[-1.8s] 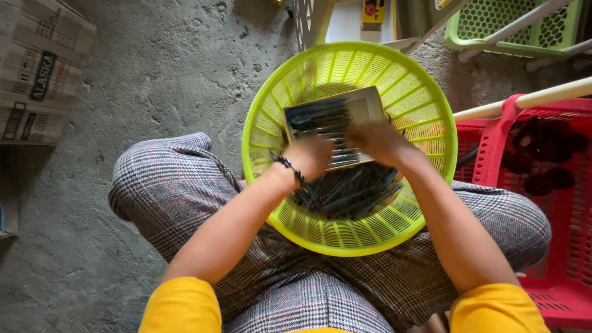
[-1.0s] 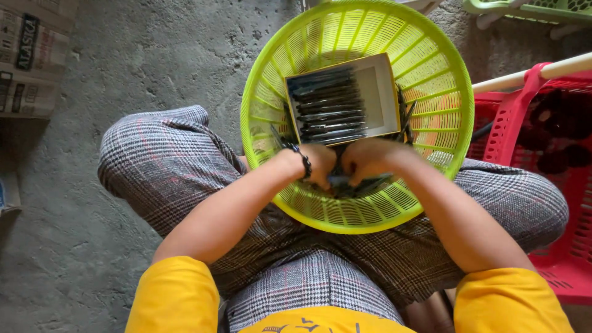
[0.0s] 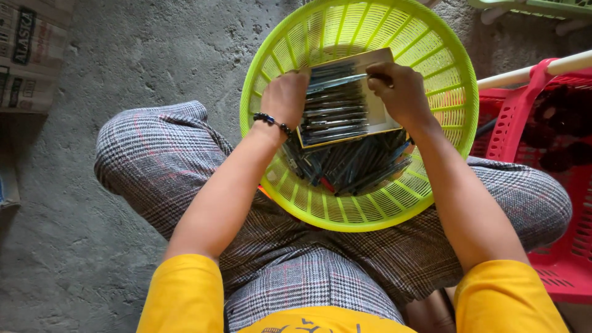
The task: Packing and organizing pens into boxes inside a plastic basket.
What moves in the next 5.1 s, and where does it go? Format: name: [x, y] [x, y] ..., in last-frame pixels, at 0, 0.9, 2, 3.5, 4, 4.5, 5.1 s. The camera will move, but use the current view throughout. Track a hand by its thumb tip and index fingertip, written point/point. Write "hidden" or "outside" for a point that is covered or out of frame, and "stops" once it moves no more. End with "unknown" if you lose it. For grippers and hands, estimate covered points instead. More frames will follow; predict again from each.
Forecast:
left hand: [297, 86]/[300, 83] [309, 97]/[311, 95] [347, 111]/[342, 108] [335, 181]/[335, 182] [333, 176]/[326, 170] [321, 125]/[318, 120] [306, 125]/[312, 123]
right hand: [371, 82]/[370, 69] [361, 96]/[359, 86] [364, 130]/[364, 123] [365, 168]/[360, 166] [361, 183]/[353, 179] [371, 124]/[369, 118] [364, 126]/[362, 124]

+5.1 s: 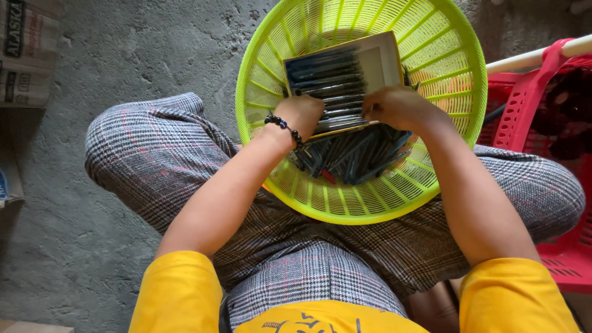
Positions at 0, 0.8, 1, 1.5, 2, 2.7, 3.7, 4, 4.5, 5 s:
clear pen with dark cap: hidden hidden hidden [342, 123] [340, 100] [336, 110] hidden hidden hidden hidden
clear pen with blue cap: hidden hidden hidden hidden hidden hidden hidden [339, 165] [340, 125] [333, 71]
left hand: [306, 115]/[312, 114] [329, 129]/[325, 121] [333, 163]/[330, 153] [336, 136]/[336, 129] [306, 102]/[311, 102] [302, 109]/[308, 109] [325, 178]/[319, 172] [331, 162]/[320, 159] [337, 119]/[333, 116] [327, 65]/[317, 49]
right hand: [366, 116]/[364, 113] [366, 144]/[365, 143] [372, 168]/[368, 164] [344, 143]/[338, 132] [363, 103]/[363, 96] [361, 108]/[364, 104] [349, 177]/[351, 179] [341, 178]/[332, 173] [344, 102]/[340, 96] [353, 97]/[352, 90]

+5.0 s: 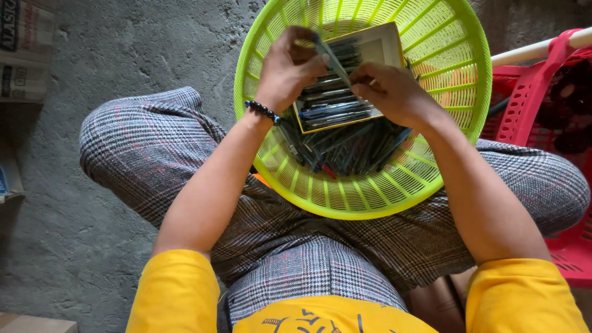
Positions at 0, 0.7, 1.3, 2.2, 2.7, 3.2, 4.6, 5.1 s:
clear pen with blue cap: [334, 63] [329, 95] [334, 96] hidden hidden hidden hidden hidden
left hand: [327, 57]/[317, 41] [302, 99]/[302, 91] [301, 96]/[304, 96] [320, 162]/[315, 155] [324, 89]/[322, 83] [305, 89]/[302, 84] [323, 143]/[325, 142] [334, 80]/[329, 86]
right hand: [354, 90]/[353, 83] [358, 96]/[354, 91] [358, 98]/[357, 91] [345, 167]/[343, 164] [343, 101]/[345, 92] [360, 81]/[366, 75] [331, 171]/[331, 168] [371, 63]/[368, 57]

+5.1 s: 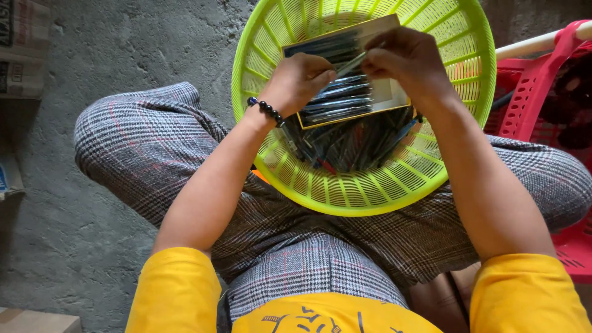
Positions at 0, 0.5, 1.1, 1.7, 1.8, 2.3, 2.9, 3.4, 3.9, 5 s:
clear pen with dark cap: [349, 66] [338, 63] [333, 71] [333, 71] hidden hidden hidden hidden hidden hidden
clear pen with blue cap: hidden hidden hidden hidden hidden hidden [356, 85] [335, 57] [330, 64] hidden
left hand: [333, 74]/[328, 80] [309, 73]/[307, 62] [291, 74]/[297, 68] [299, 78]/[302, 71] [323, 96]/[321, 93] [323, 158]/[323, 158] [347, 83]/[352, 73] [309, 62]/[299, 52] [289, 65]/[293, 60] [332, 153]/[326, 142]
right hand: [371, 56]/[368, 50] [372, 53]/[373, 51] [367, 71]/[365, 56] [369, 66]/[367, 56] [357, 74]/[357, 70] [350, 136]/[342, 133] [361, 84]/[357, 92] [369, 61]/[371, 51] [365, 62]/[360, 51] [338, 141]/[328, 133]

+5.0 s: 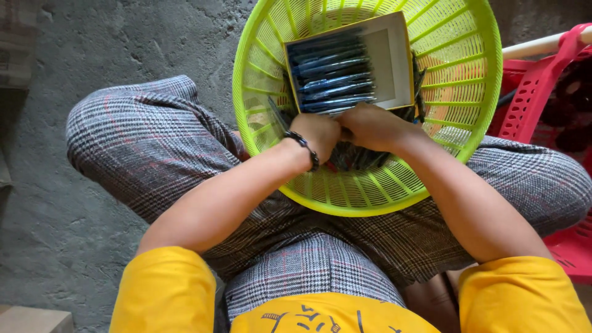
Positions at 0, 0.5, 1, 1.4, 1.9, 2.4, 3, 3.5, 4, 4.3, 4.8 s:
clear pen with dark cap: hidden [354, 64] [341, 34] [334, 38] [332, 41] hidden hidden hidden hidden hidden hidden
clear pen with blue cap: hidden hidden hidden hidden hidden hidden hidden [311, 75] [361, 49] [346, 42] [337, 41]
left hand: [333, 150]/[327, 139] [328, 91]/[328, 77] [301, 41]/[302, 35] [291, 49]/[293, 41] [293, 54]/[294, 47] [302, 68]/[303, 65] [325, 159]/[317, 153] [318, 66]/[313, 67] [332, 74]/[328, 62] [302, 44]/[309, 38] [292, 61]/[296, 37]
right hand: [340, 138]/[330, 130] [362, 65]/[362, 58] [385, 28]/[382, 20] [372, 37]/[365, 24] [366, 44]/[363, 18] [366, 44]/[364, 27] [335, 149]/[329, 143] [343, 128]/[342, 121] [372, 48]/[366, 39] [385, 34]/[383, 27] [372, 43]/[368, 24]

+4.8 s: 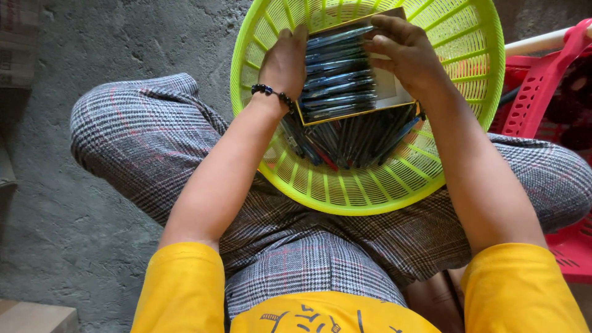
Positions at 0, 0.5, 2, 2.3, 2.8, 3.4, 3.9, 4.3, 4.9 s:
clear pen with dark cap: hidden hidden hidden hidden [338, 149] [374, 90] [347, 43] [337, 43] [335, 46]
left hand: [293, 58]/[298, 34] [282, 60]/[282, 51] [319, 132]/[322, 135] [324, 138]/[331, 140] [329, 148]/[349, 141] [354, 111]/[350, 104] [309, 56]/[310, 44] [290, 56]/[296, 41] [291, 58]/[296, 47]
right hand: [374, 39]/[370, 20] [370, 45]/[377, 15] [336, 161]/[333, 158] [333, 163]/[331, 158] [354, 179]/[348, 169] [395, 89]/[387, 79] [384, 40]/[385, 37] [377, 42]/[374, 32] [372, 47]/[371, 27]

